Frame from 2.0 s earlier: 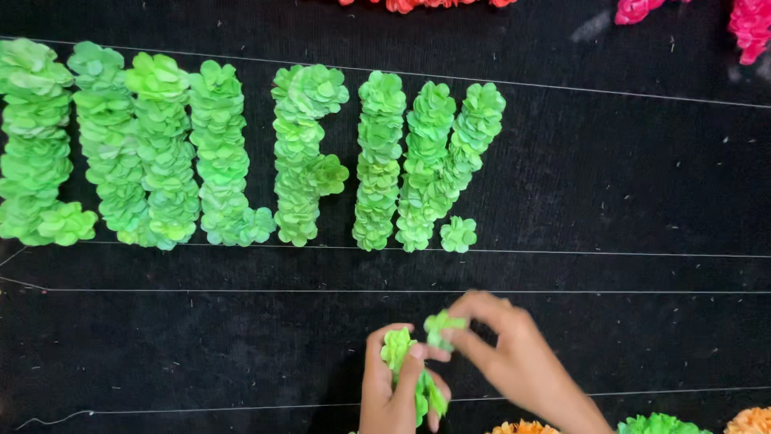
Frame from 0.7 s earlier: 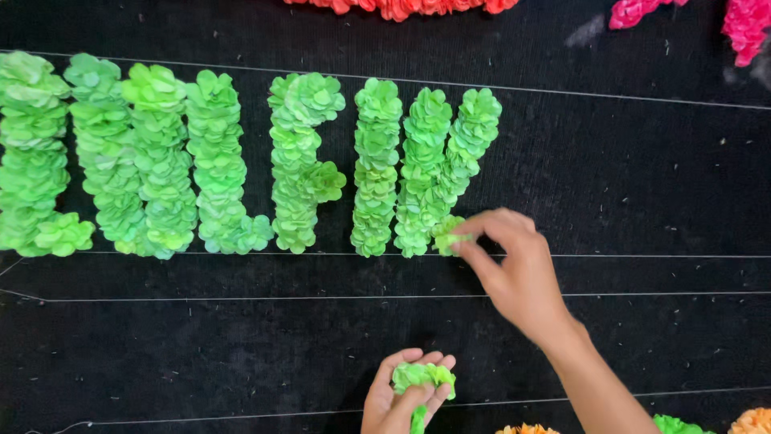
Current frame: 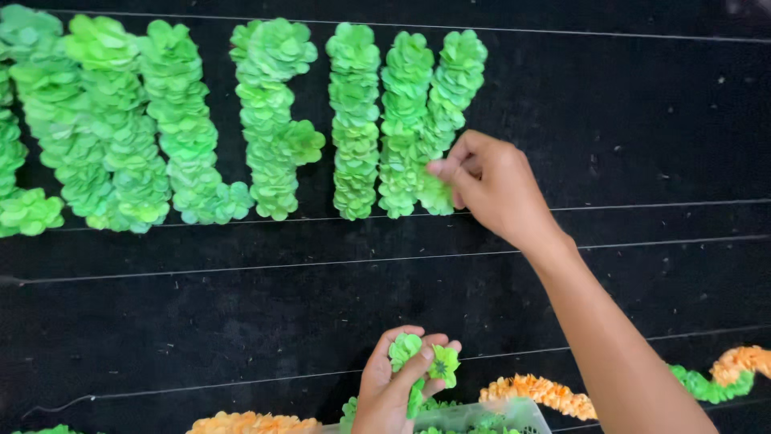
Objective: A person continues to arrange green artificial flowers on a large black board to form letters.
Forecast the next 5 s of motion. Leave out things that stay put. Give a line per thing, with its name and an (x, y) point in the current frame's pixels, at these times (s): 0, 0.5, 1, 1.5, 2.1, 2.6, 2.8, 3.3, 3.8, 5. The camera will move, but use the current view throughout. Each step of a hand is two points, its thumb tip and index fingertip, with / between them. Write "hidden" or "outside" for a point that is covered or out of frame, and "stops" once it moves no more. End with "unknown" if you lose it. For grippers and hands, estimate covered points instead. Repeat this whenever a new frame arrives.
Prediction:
bunch of green artificial flowers: (422, 364) (400, 356) hidden hidden hidden (428, 341) (424, 429) hidden hidden hidden
light green artificial flower: (445, 363) (422, 348) (460, 259) (434, 193) (430, 178) (433, 192) hidden hidden hidden hidden
left hand: (431, 347)/(425, 340) (415, 338)/(415, 326) (433, 261)/(429, 193) (423, 269)/(437, 210) (423, 271)/(437, 202) (446, 346)/(416, 270) outside/(415, 358) outside outside outside
right hand: (432, 173)/(454, 186) (428, 355)/(408, 342) (467, 264)/(454, 261) (441, 200)/(437, 190) (431, 181)/(446, 189) (424, 264)/(445, 293) (429, 429)/(433, 429) outside outside outside

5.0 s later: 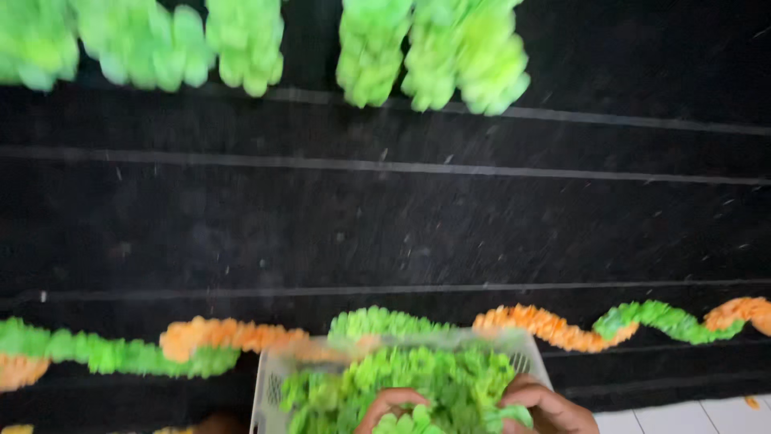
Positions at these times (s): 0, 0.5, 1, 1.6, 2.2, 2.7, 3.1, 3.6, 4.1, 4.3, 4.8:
bunch of green artificial flowers: (407, 423) (434, 275) (431, 259) (428, 266) (450, 263) (513, 165) (521, 161) (506, 157) (515, 171) (493, 179) (453, 155)
green artificial flower: (511, 418) (550, 83) (554, 76) (548, 69) (557, 62) (557, 62) (557, 62) hidden hidden hidden hidden
green artificial flower: hidden hidden hidden hidden hidden (580, 173) (578, 141) (549, 68) (550, 54) (543, 58) hidden
left hand: (418, 424)/(453, 398) (457, 281)/(454, 264) (452, 261)/(450, 243) (457, 275)/(456, 251) (480, 275)/(480, 253) (511, 190)/(554, 106) (506, 192)/(552, 88) (490, 184)/(530, 94) (515, 192)/(537, 128) (491, 191)/(512, 160) (478, 139)/(468, 119)
right hand: (504, 429)/(504, 411) (549, 96)/(546, 90) (550, 84)/(548, 81) (545, 78)/(546, 83) (514, 147)/(510, 191) (599, 156)/(595, 136) (578, 153)/(587, 133) (559, 76)/(553, 73) (554, 66)/(565, 62) (531, 77)/(545, 77) (500, 136)/(500, 103)

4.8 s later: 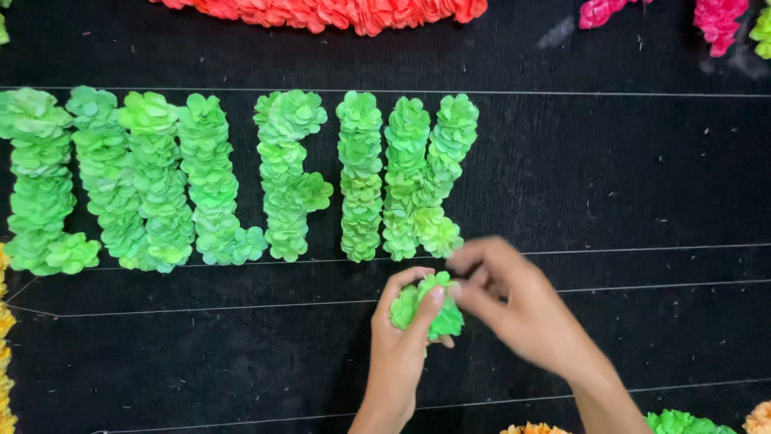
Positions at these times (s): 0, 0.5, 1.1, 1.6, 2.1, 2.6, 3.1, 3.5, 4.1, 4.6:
bunch of green artificial flowers: (428, 309) (418, 302) (377, 308) (431, 388) hidden hidden hidden hidden hidden hidden
bunch of green artificial flowers: hidden hidden hidden hidden hidden (370, 317) (369, 250) (387, 230) (377, 265) (394, 291)
cluster of light green flowers: (437, 231) (429, 258) (423, 290) hidden hidden hidden hidden hidden hidden hidden
cluster of green flowers: (453, 128) (453, 128) (453, 128) (453, 128) (464, 160) hidden hidden hidden hidden hidden
left hand: (442, 297)/(435, 282) (436, 292)/(423, 267) (400, 307)/(396, 303) (417, 411)/(436, 390) (446, 424)/(458, 422) (403, 301)/(410, 291) (388, 239)/(384, 210) (406, 220)/(417, 225) (405, 254)/(387, 236) (399, 292)/(397, 301)
right hand: (456, 294)/(453, 271) (442, 259)/(451, 268) (437, 289)/(436, 291) (449, 284)/(448, 283) (468, 154)/(479, 157) (411, 144)/(426, 146) (435, 218)/(442, 190) (435, 221)/(436, 231) (413, 220)/(407, 198) (439, 334)/(444, 334)

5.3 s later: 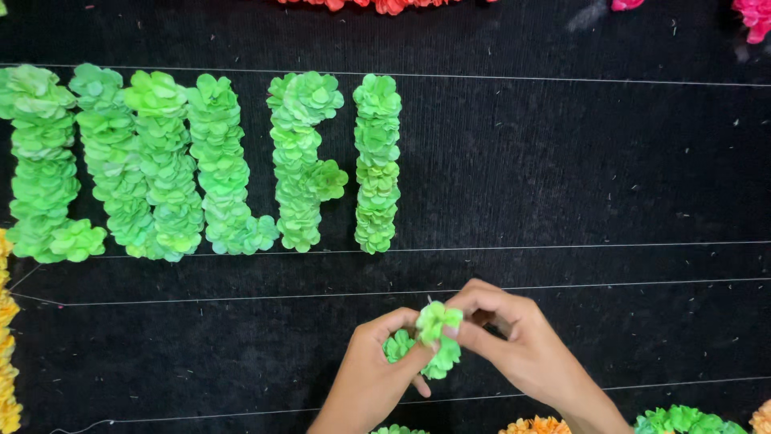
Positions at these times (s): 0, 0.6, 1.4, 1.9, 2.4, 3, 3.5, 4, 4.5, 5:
bunch of green artificial flowers: (424, 347) (428, 353) (416, 343) (435, 385) (422, 360) (418, 348) (431, 356) (409, 355) (415, 349) (402, 351)
pale green artificial flower: hidden hidden (515, 384) (470, 318) (447, 241) (441, 234) (444, 231) (444, 231) hidden hidden
green artificial flower: hidden hidden hidden hidden hidden hidden (441, 338) (447, 249) (442, 234) (437, 232)
green artificial flower: hidden hidden hidden hidden hidden hidden hidden hidden (425, 327) (419, 304)
left hand: (441, 342)/(444, 344) (437, 338)/(445, 339) (421, 332)/(425, 337) (436, 361)/(439, 357) (418, 343)/(418, 331) (408, 332)/(407, 321) (433, 347)/(436, 342) (397, 330)/(406, 331) (421, 336)/(413, 327) (394, 324)/(390, 314)
right hand: (449, 330)/(440, 323) (464, 339)/(450, 326) (506, 379)/(509, 390) (471, 326)/(470, 322) (450, 244)/(448, 248) (445, 252)/(457, 256) (450, 330)/(449, 325) (459, 258)/(456, 255) (448, 237)/(447, 242) (426, 303)/(434, 309)

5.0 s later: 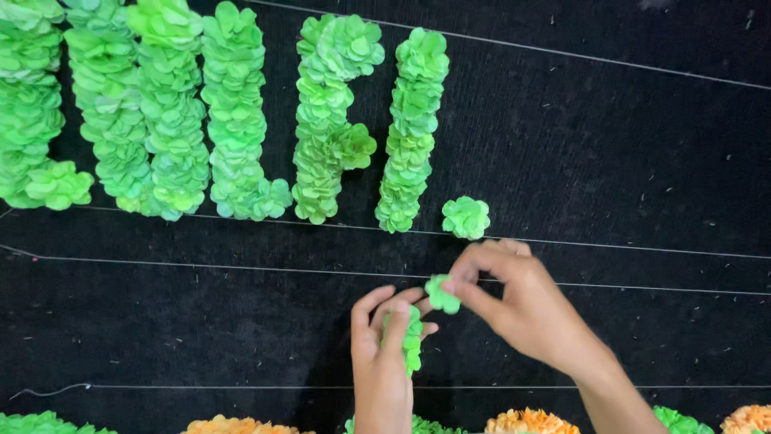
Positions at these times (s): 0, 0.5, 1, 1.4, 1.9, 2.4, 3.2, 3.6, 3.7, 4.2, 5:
bunch of green artificial flowers: (408, 339) (415, 345) (430, 337) (435, 308) hidden hidden hidden hidden hidden hidden hidden
green artificial flower: (443, 293) (462, 219) (458, 206) (466, 212) hidden hidden hidden hidden hidden hidden hidden
green artificial flower: hidden hidden hidden hidden (471, 231) (456, 200) (459, 196) hidden hidden hidden hidden
green artificial flower: hidden hidden hidden hidden hidden hidden (466, 259) (458, 189) (459, 195) (453, 178) hidden
left hand: (403, 310)/(398, 298) (406, 319)/(390, 301) (418, 315)/(402, 295) (422, 285)/(428, 264) (422, 293)/(455, 220) (433, 287)/(450, 227) (441, 269)/(439, 216) (441, 288)/(451, 217) (437, 289)/(451, 217) (445, 320)/(445, 253) outside
right hand: (446, 292)/(453, 299) (463, 224)/(459, 226) (457, 209)/(474, 216) (443, 312)/(450, 312) (483, 238)/(481, 235) (457, 201)/(460, 207) (466, 266)/(471, 268) (467, 192)/(464, 194) (462, 194)/(459, 196) (454, 184)/(465, 191) outside

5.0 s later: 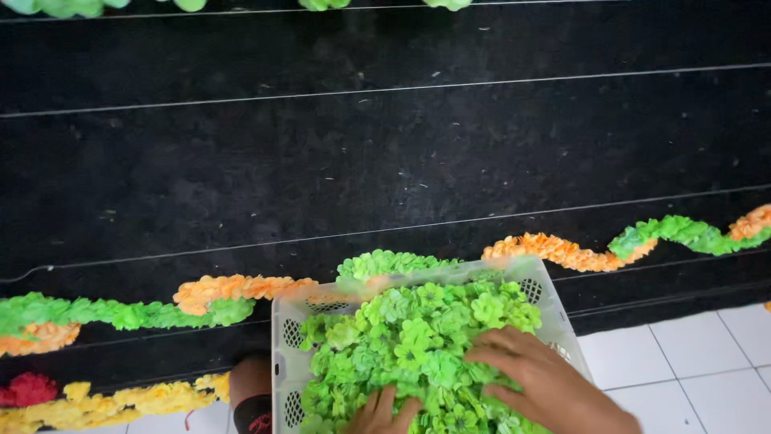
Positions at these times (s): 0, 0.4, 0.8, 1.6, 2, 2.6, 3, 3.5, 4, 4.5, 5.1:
bunch of green artificial flowers: hidden hidden hidden hidden (451, 333) (420, 261) (379, 162) (342, 100) (313, 61) (328, 72) (319, 42)
green artificial flower: hidden hidden hidden hidden hidden (466, 204) outside outside outside outside hidden
green artificial flower: hidden hidden hidden hidden hidden hidden (416, 168) (382, 103) (405, 52) (419, 55) outside
left hand: outside/(423, 417) outside/(435, 395) (450, 403)/(452, 353) (462, 352)/(465, 306) (453, 341)/(458, 318) unknown
right hand: (485, 393)/(466, 370) (485, 376)/(472, 353) (495, 366)/(487, 343) (505, 342)/(498, 334) (491, 323)/(490, 320) (467, 215)/(467, 216) outside outside/(419, 14) (425, 53)/(429, 59) (427, 55)/(419, 51) outside

